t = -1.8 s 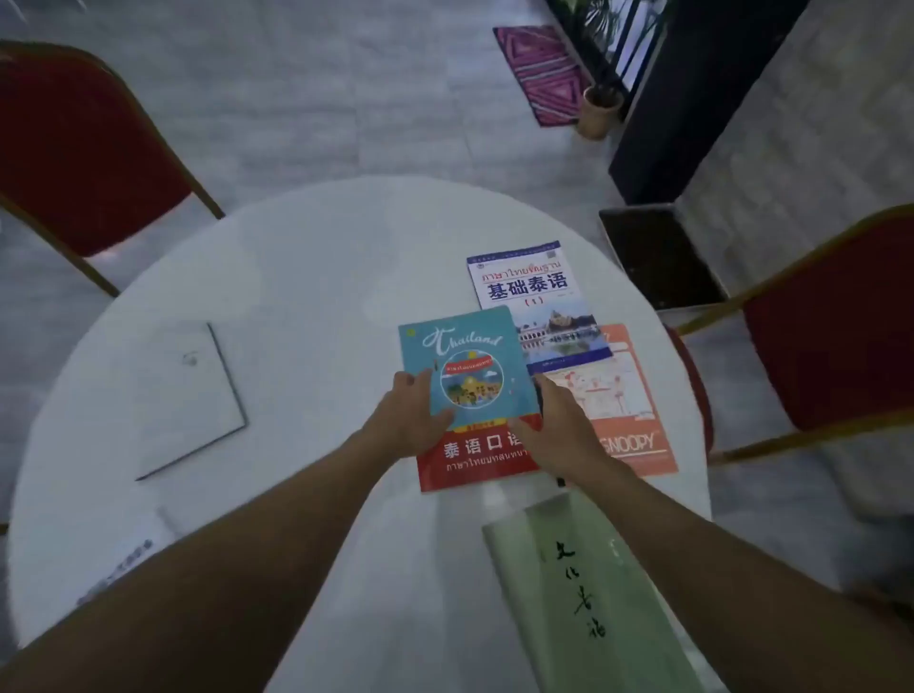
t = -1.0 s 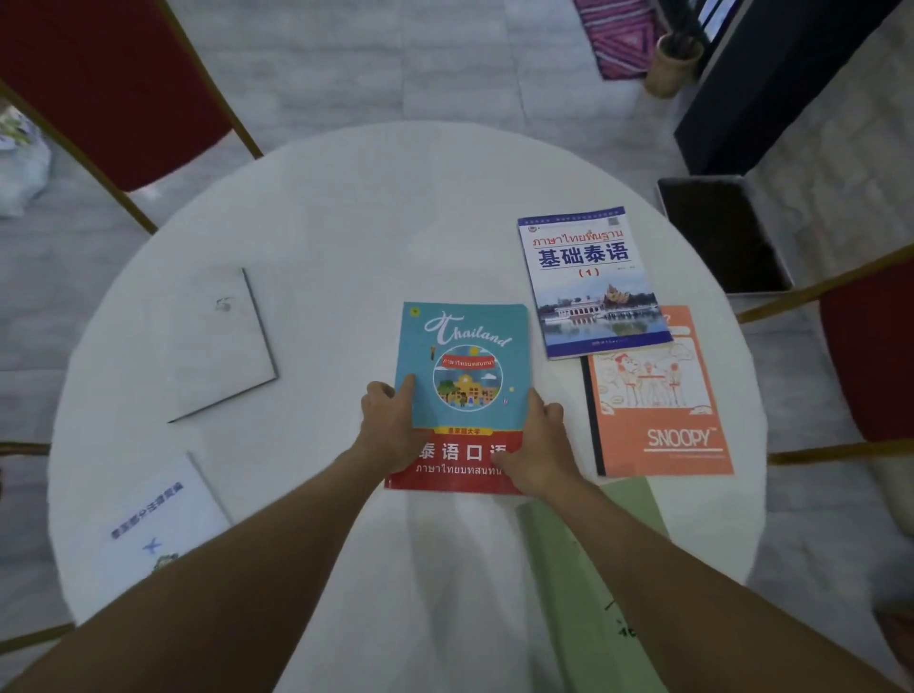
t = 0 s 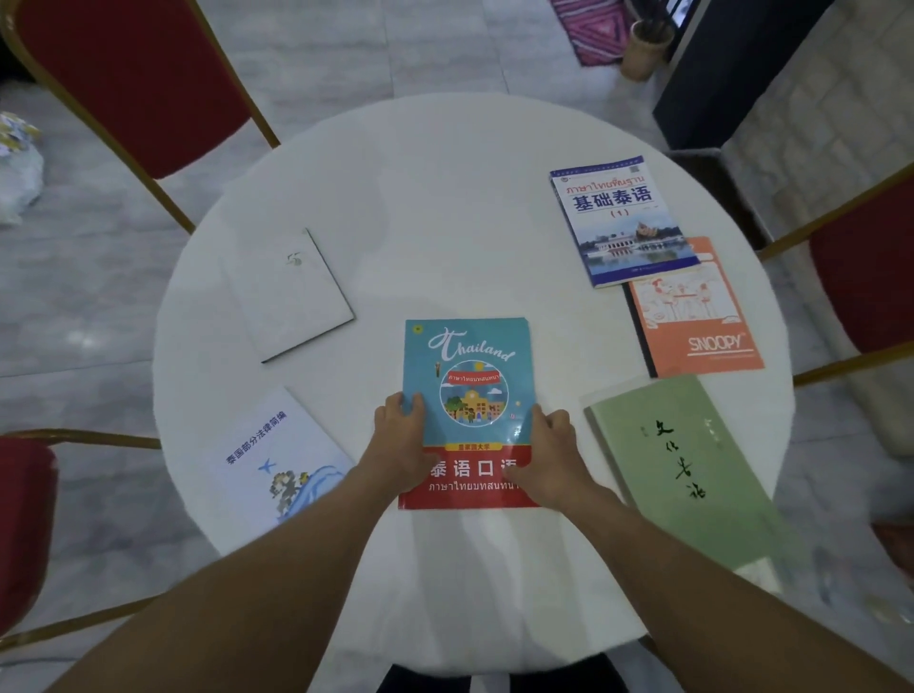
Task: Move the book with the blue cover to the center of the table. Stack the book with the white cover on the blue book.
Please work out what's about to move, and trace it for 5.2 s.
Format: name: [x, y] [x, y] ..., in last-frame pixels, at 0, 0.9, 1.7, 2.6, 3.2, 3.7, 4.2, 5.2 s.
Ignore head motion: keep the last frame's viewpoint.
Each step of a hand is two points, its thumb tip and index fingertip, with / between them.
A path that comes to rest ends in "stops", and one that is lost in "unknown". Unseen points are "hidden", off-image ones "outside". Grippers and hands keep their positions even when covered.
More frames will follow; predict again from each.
teal and red Thailand book: [468, 410] [457, 480] [457, 480] [457, 480] [457, 480] [457, 480] [457, 480] hidden
white and purple Thai textbook: [623, 220] [624, 221] [597, 249] [483, 390] [471, 411] [472, 411] [472, 413] [474, 506]
left hand: [439, 449]/[416, 390] [573, 283]/[542, 259] [589, 250]/[568, 239] [445, 404]/[424, 378] [441, 422]/[414, 402] [446, 430]/[410, 401] [446, 432]/[412, 387] [632, 342]/[600, 320]
right hand: [498, 464]/[522, 417] [629, 272]/[647, 254] [614, 284]/[653, 274] [528, 399]/[533, 378] [505, 434]/[539, 380] [502, 434]/[532, 378] [508, 434]/[528, 384] [691, 340]/[708, 321]

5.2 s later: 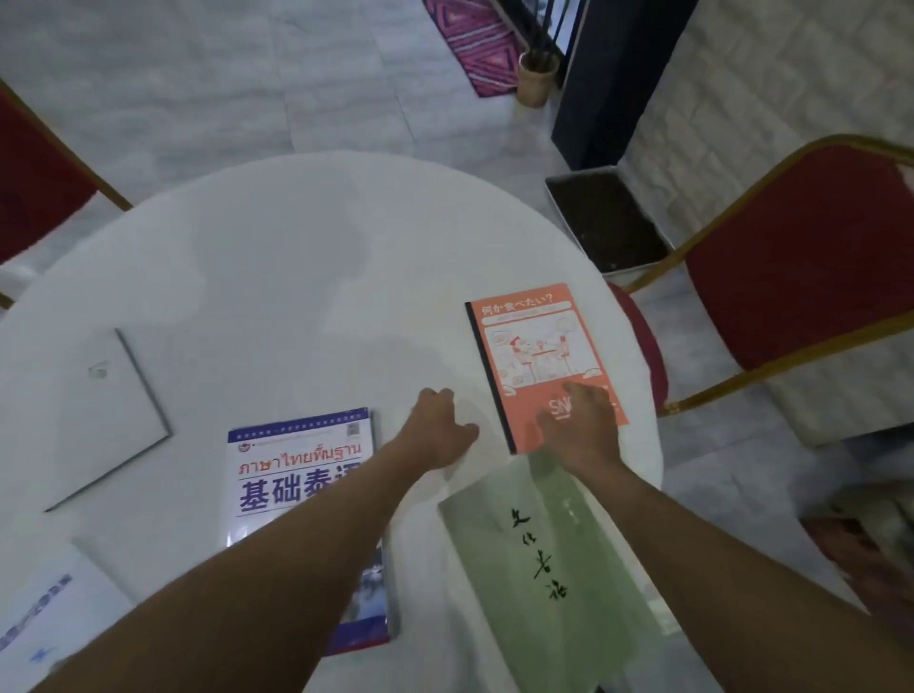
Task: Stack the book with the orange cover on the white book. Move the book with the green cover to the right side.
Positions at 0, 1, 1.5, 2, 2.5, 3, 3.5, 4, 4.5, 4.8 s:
orange Snoopy notebook: [543, 366] [470, 347] [348, 443] [307, 519] [307, 529] [309, 534] [308, 543] stops
green calligraphy book: [550, 564] [550, 564] [550, 564] [550, 564] [550, 564] [550, 564] [550, 564] [543, 573] [537, 545] [527, 515]
left hand: [476, 422]/[450, 396] [433, 360]/[416, 339] [288, 464]/[291, 439] [254, 546]/[235, 528] [258, 556]/[230, 511] [263, 562]/[246, 540] [268, 565]/[245, 513] [424, 552]/[407, 518] [471, 534]/[455, 518] [461, 497]/[445, 483]
right hand: [542, 409]/[562, 383] [496, 380]/[516, 369] [389, 477]/[407, 449] [356, 545]/[365, 523] [363, 558]/[375, 529] [365, 564]/[379, 534] [363, 567]/[375, 540] [492, 526]/[520, 486] [533, 520]/[575, 483] [520, 487]/[562, 463]

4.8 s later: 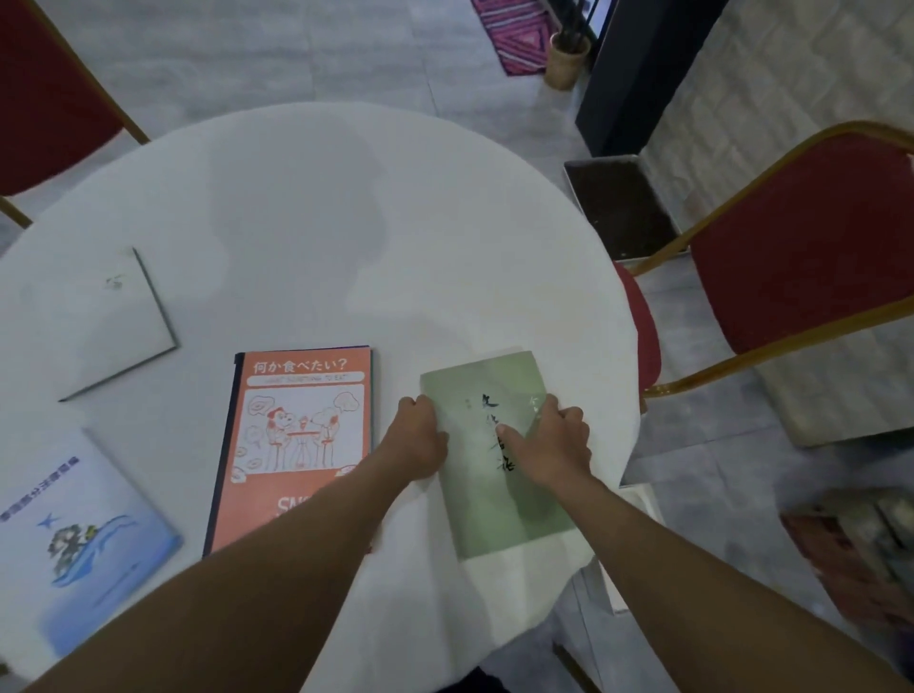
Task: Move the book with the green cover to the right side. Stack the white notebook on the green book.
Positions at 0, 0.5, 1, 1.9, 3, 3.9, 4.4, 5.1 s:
orange Snoopy notebook: [296, 447] [296, 447] [296, 447] [311, 470] [312, 495] stops
left hand: [442, 427]/[428, 415] [434, 427]/[423, 401] [322, 432]/[300, 398] [273, 479]/[239, 459] [271, 503]/[247, 490] [175, 502]/[147, 489] [75, 522]/[48, 517] [73, 368]/[60, 381]
right hand: [498, 423]/[541, 408] [491, 427]/[544, 393] [402, 428]/[433, 404] [349, 468]/[367, 424] [351, 486]/[370, 433] [282, 462]/[304, 398] [150, 465]/[171, 409] [140, 355]/[172, 326]

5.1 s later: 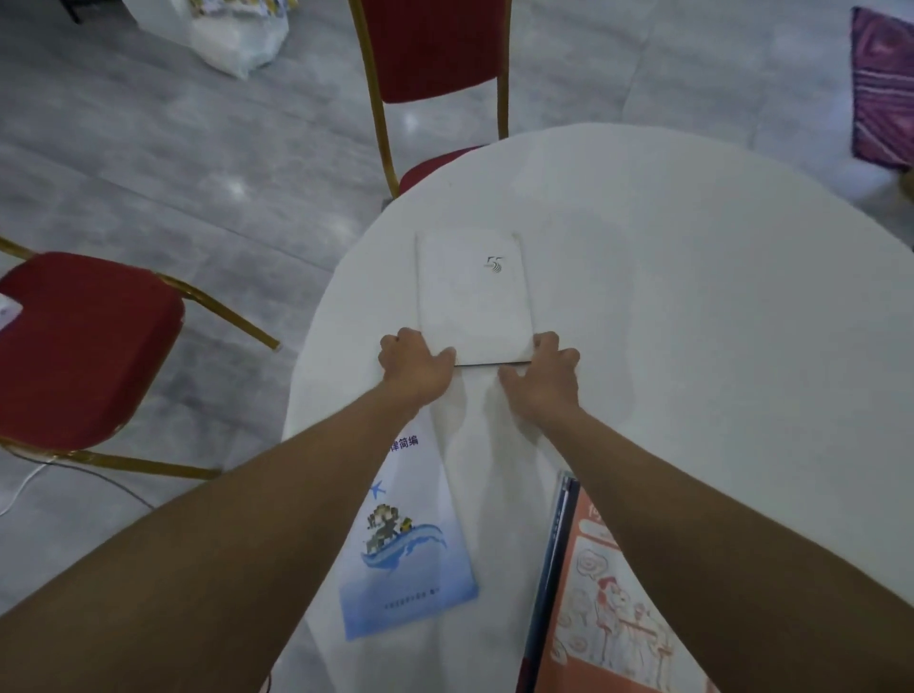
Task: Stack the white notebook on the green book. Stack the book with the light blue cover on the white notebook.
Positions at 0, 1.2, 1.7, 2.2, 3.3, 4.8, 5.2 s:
white notebook: [474, 297] [721, 506] outside outside outside stops
light blue illustrated booklet: [396, 522] [396, 522] [396, 522] [396, 522] [396, 522] [429, 505] [537, 514]
left hand: [448, 347]/[419, 343] [658, 533]/[634, 503] outside/[770, 658] outside/[802, 653] [755, 642]/[724, 557] [394, 509]/[379, 469] [488, 515]/[470, 452]
right hand: [502, 363]/[534, 345] [752, 582]/[762, 546] outside outside [844, 659]/[891, 605] [455, 510]/[484, 482] [578, 528]/[593, 492]

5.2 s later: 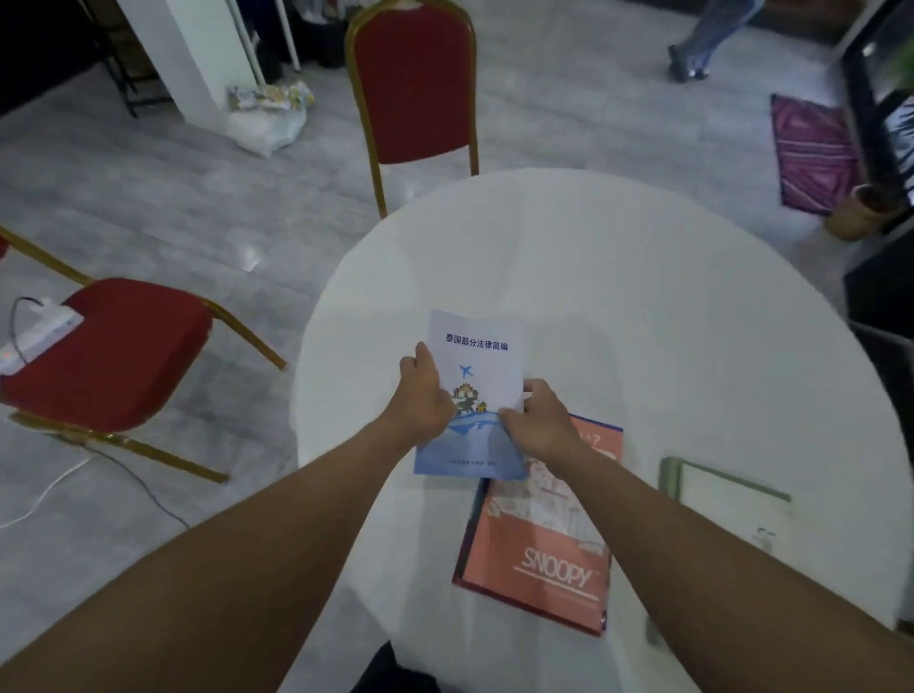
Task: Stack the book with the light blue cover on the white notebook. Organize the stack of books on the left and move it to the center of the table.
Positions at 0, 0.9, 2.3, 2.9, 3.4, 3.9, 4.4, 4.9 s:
teal and red Thailand book: hidden hidden hidden hidden [574, 387] [607, 371] [617, 374] [617, 370]
white and purple Thai textbook: hidden hidden hidden [572, 414] [583, 396] [621, 396] [632, 398] [630, 392]
orange Snoopy notebook: [547, 514] [547, 514] [547, 514] [548, 506] [564, 496] [611, 481] [620, 467] [616, 460]
light blue illustrated booklet: [473, 396] [750, 577] stops
left hand: [436, 390]/[426, 356] [708, 554]/[689, 489] [588, 482]/[574, 439] [532, 465]/[495, 437] [538, 431]/[513, 411] [572, 429]/[552, 388] [569, 434]/[557, 391] [574, 432]/[560, 387]
right hand: [503, 408]/[517, 391] [784, 596]/[786, 572] [669, 503]/[682, 484] [586, 511]/[602, 493] [603, 492]/[625, 467] [644, 474]/[677, 437] [640, 467]/[673, 433] [638, 477]/[659, 445]

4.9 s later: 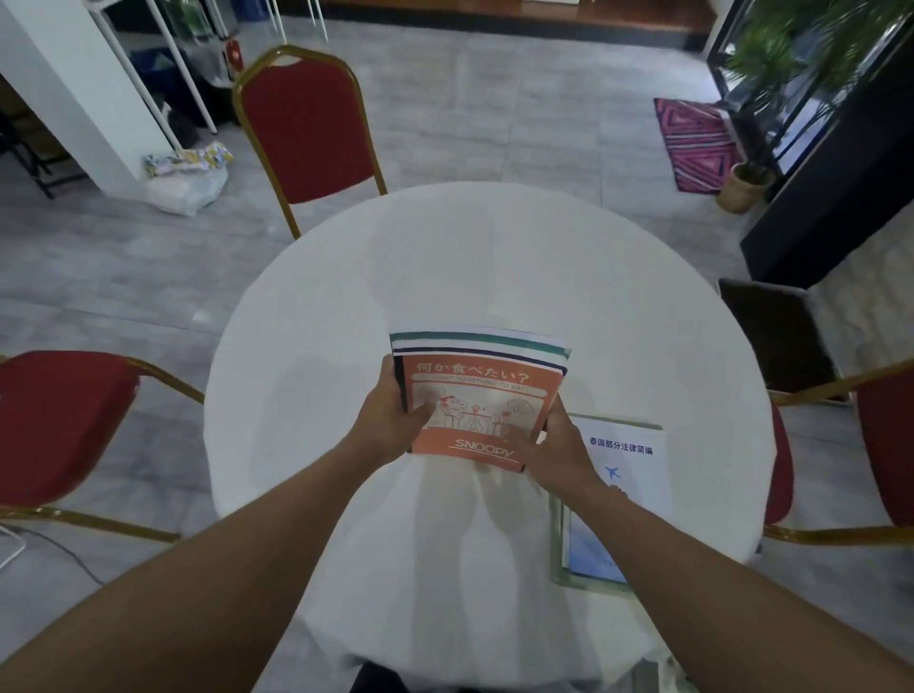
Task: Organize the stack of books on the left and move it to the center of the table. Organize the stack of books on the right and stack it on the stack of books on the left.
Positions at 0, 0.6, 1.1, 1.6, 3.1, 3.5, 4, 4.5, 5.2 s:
teal and red Thailand book: [481, 340] [481, 331] [487, 334] [488, 335] [459, 383] stops
orange Snoopy notebook: [476, 413] [477, 407] [481, 411] [482, 409] [452, 465] stops
green calligraphy book: [558, 536] [558, 536] [558, 536] [558, 536] [558, 536] [554, 487] [639, 371] [629, 386] [633, 399]
white notebook: hidden hidden hidden hidden hidden hidden [634, 385] [624, 404] [627, 416]
light blue illustrated booklet: [617, 497] [617, 497] [617, 497] [617, 497] [617, 497] [620, 504] [629, 443] [619, 451] [621, 460]
left hand: [435, 395]/[421, 359] [433, 390]/[417, 356] [432, 400]/[425, 365] [433, 400]/[430, 367] [575, 478]/[548, 462] [582, 490]/[562, 482] [579, 422]/[575, 386] [581, 440]/[583, 384] [572, 452]/[582, 394]
right hand: [505, 427]/[519, 396] [506, 407]/[526, 382] [515, 423]/[530, 395] [518, 423]/[530, 397] [632, 476]/[675, 467] [625, 500]/[652, 505] [629, 455]/[675, 422] [631, 467]/[667, 423] [625, 474]/[669, 434]

